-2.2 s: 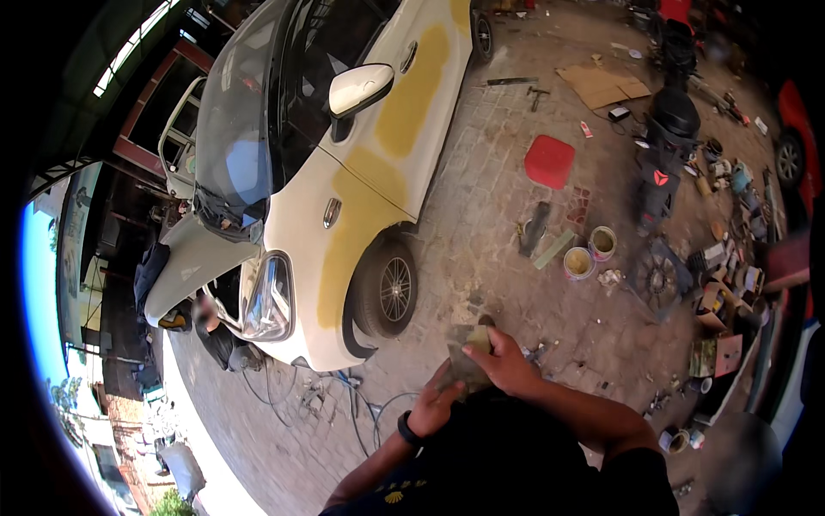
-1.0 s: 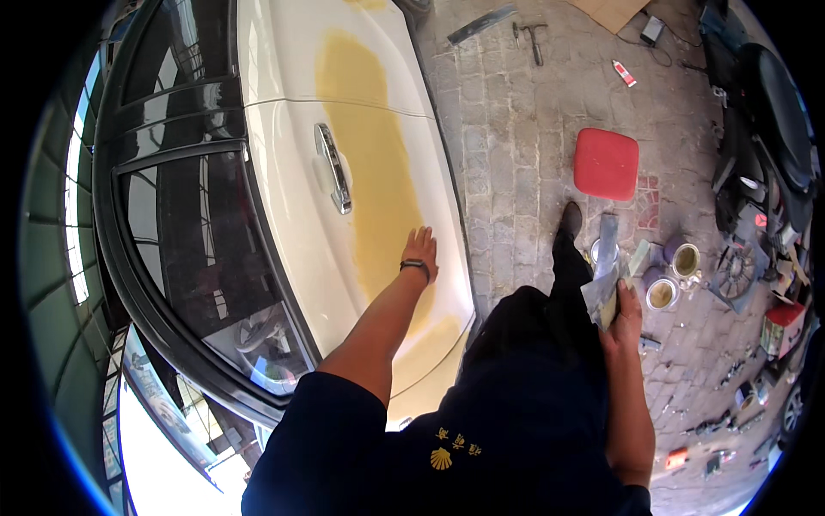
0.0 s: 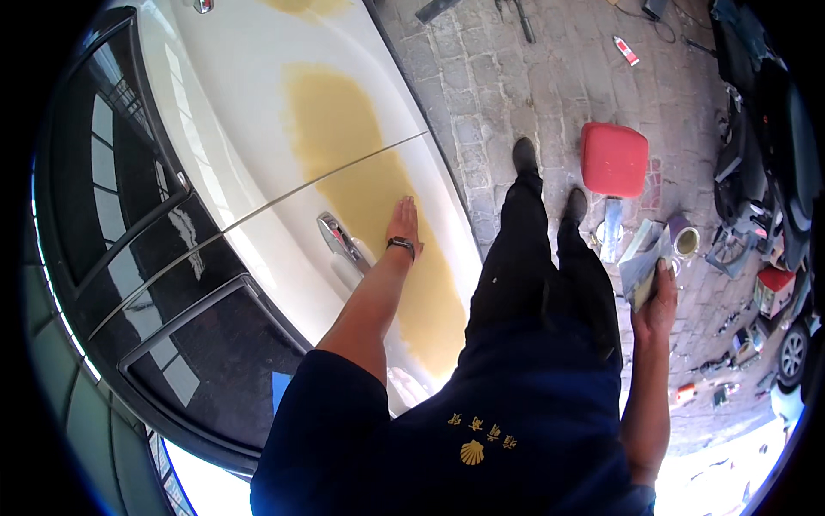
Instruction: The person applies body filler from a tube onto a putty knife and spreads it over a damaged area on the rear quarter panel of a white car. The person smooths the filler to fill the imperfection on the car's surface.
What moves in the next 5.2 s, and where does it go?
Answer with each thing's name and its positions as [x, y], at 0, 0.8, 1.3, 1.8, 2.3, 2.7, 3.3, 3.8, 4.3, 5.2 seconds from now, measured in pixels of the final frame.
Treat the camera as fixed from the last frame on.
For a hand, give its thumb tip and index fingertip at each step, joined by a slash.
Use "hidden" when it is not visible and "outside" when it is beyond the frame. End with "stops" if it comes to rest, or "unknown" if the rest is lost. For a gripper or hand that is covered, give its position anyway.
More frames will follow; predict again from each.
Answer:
filler-stained metal scraper blade: [643, 277] [660, 325] [651, 293] [638, 262] [625, 204] [600, 48] [599, 64] [591, 53] [578, 32] [564, 17]
plain grey metal scraper blade: [638, 270] [656, 319] [647, 286] [633, 253] [620, 194] [593, 42] [591, 59] [583, 48] [570, 28] [557, 14]
left hand: [420, 242]/[414, 205] [454, 384]/[464, 358] [372, 179]/[360, 142] [364, 120]/[353, 85] [377, 179]/[382, 150] [289, 7]/outside [324, 14]/outside [304, 11]/outside outside outside
right hand: [664, 264]/[657, 252] [677, 315]/[673, 306] [669, 282]/[662, 269] [662, 253]/[657, 244] [649, 192]/[642, 186] [624, 32]/[616, 36] [620, 46]/[616, 56] [611, 37]/[606, 48] [599, 15]/[596, 30] [585, 2]/[582, 16]

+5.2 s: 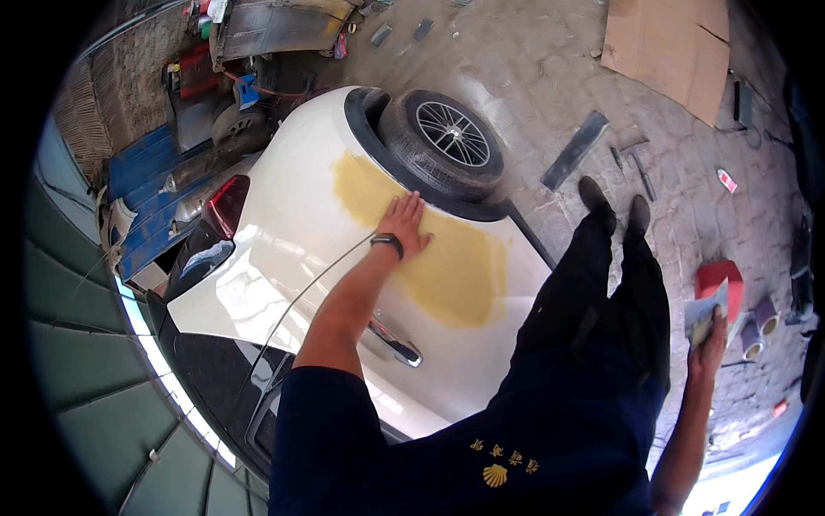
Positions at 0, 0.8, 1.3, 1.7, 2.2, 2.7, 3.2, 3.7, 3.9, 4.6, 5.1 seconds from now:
filler-stained metal scraper blade: [704, 319] [704, 323] [697, 345] [702, 339] [699, 364] [741, 321] [773, 368] [772, 397] [766, 423] [710, 467] [701, 478]
plain grey metal scraper blade: [700, 311] [700, 314] [695, 337] [700, 329] [696, 356] [738, 312] [769, 394] [776, 391] [751, 430] [721, 460] [699, 481]
left hand: [429, 235]/[420, 199] [411, 212]/[391, 180] [504, 316]/[502, 281] [374, 190]/[345, 166] [497, 289]/[488, 250] [560, 253]/[557, 238] [762, 407]/[768, 383] [768, 400]/[771, 383] [774, 420]/[770, 407] [718, 466]/[722, 455] [698, 483]/[699, 475]
right hand: [721, 310]/[715, 299] [721, 316]/[716, 305] [716, 338]/[715, 324] [722, 332]/[721, 315] [717, 358]/[716, 343] [759, 319]/[754, 305] [782, 366]/[783, 354] [771, 403]/[767, 398] [767, 428]/[768, 416] [710, 470]/[712, 464] [698, 482]/[698, 475]

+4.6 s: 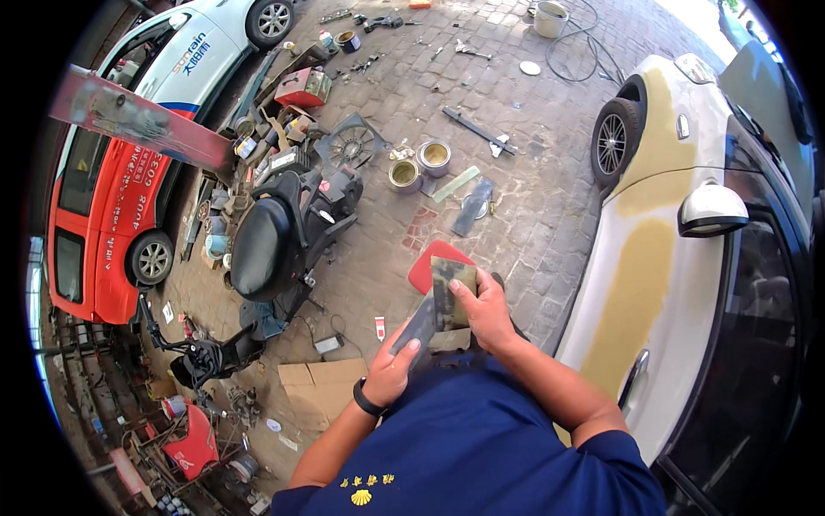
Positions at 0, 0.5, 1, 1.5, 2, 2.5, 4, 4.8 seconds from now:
filler-stained metal scraper blade: [452, 286] [479, 251] [531, 139] [551, 160] [572, 173] [577, 179] [584, 191] [601, 177]
plain grey metal scraper blade: [416, 332] [473, 279] [489, 152] [516, 124] [529, 141] [529, 157] [540, 159] [534, 174]
left hand: [416, 342]/[422, 316] [477, 273]/[484, 251] [491, 135]/[491, 149] [505, 111]/[518, 125] [518, 150]/[553, 144] [511, 166]/[548, 151] [525, 160]/[545, 160] [541, 155]/[529, 166]
right hand: [451, 284]/[450, 280] [484, 254]/[486, 253] [547, 137]/[534, 142] [563, 155]/[564, 154] [577, 168]/[578, 166] [584, 170]/[579, 175] [586, 181]/[585, 181] [616, 183]/[600, 187]

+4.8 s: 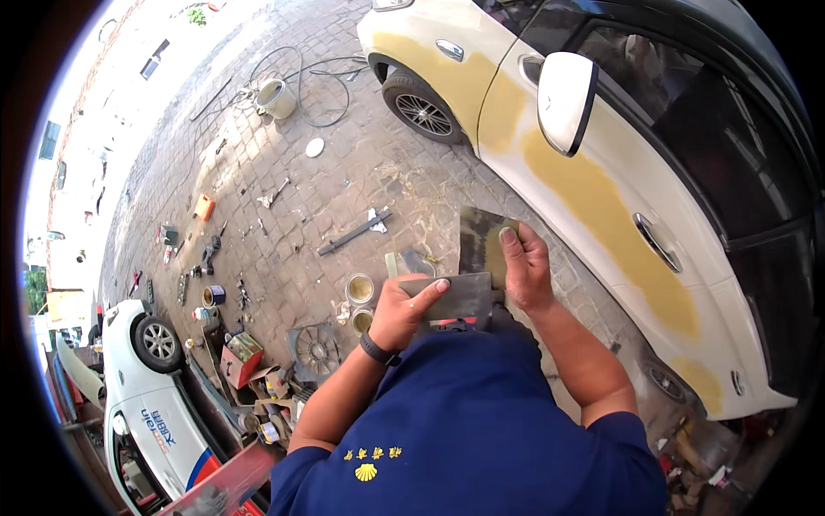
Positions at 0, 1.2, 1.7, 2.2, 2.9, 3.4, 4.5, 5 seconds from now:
filler-stained metal scraper blade: [486, 243] [482, 256] [446, 263] [489, 239] [497, 257] [427, 289] [303, 216] [285, 91]
plain grey metal scraper blade: [450, 295] [423, 254] [418, 287] [425, 270] [420, 246] [432, 257] [299, 232] [280, 115]
left hand: [436, 283]/[438, 291] [427, 266]/[421, 247] [419, 290]/[429, 280] [413, 274]/[418, 271] [386, 240]/[408, 253] [404, 303]/[431, 282] [302, 227]/[311, 218] [273, 112]/[277, 119]
right hand: [500, 232]/[494, 245] [482, 260]/[480, 246] [453, 268]/[461, 256] [488, 246]/[497, 246] [505, 247]/[501, 245] [434, 284]/[425, 274] [303, 209]/[309, 209] [291, 83]/[293, 91]

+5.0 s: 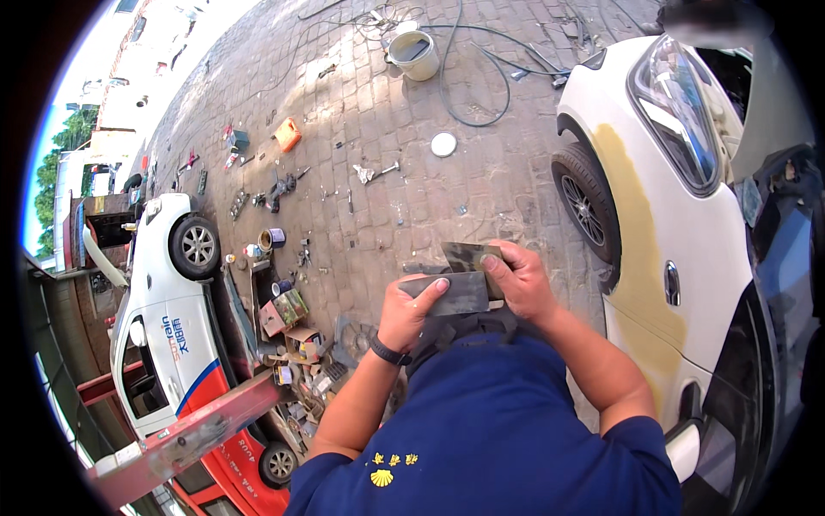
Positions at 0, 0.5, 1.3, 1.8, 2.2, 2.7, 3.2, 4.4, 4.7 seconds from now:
filler-stained metal scraper blade: [470, 259] [444, 132] [328, 22] [306, 11] [262, 23] [248, 9] [239, 1] [193, 31] [183, 42]
plain grey metal scraper blade: [449, 293] [413, 148] outside [297, 20] [256, 13] outside outside [192, 28] [179, 40]
left hand: [440, 282]/[440, 287] [394, 149]/[410, 145] [320, 26]/[327, 22] [290, 23]/[301, 18] [258, 23]/[266, 17] [228, 3]/outside outside [191, 32]/[193, 33] [181, 43]/[183, 43]
right hand: [486, 258]/[483, 265] [456, 121]/[452, 125] outside [294, 17]/[303, 19] [253, 12]/[259, 14] outside outside [189, 29]/[191, 30] [177, 40]/[180, 40]

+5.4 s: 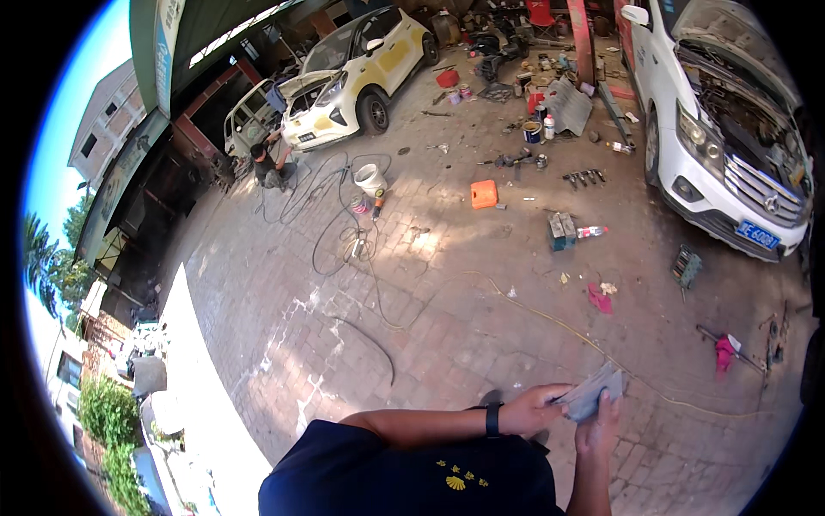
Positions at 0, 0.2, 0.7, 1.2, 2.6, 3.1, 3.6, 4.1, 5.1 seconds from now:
filler-stained metal scraper blade: [583, 391] hidden hidden hidden hidden hidden hidden hidden [443, 216]
plain grey metal scraper blade: [597, 396] [575, 391] [540, 391] [509, 367] [544, 372] [520, 373] [452, 353] [435, 336] [474, 196]
left hand: [567, 405]/[581, 392] [545, 411]/[547, 407] [513, 366]/[516, 375] [561, 396]/[569, 348] [534, 386]/[536, 347] [486, 349]/[522, 344] [485, 376]/[479, 333] [396, 320]/[434, 318] [434, 219]/[439, 221]
right hand: [604, 390]/[607, 377] [583, 385]/[586, 373] [542, 383]/[541, 380] [541, 370]/[538, 361] [531, 378]/[530, 367] [528, 368]/[525, 358] [475, 356]/[475, 356] [447, 331]/[444, 327] [475, 190]/[474, 190]

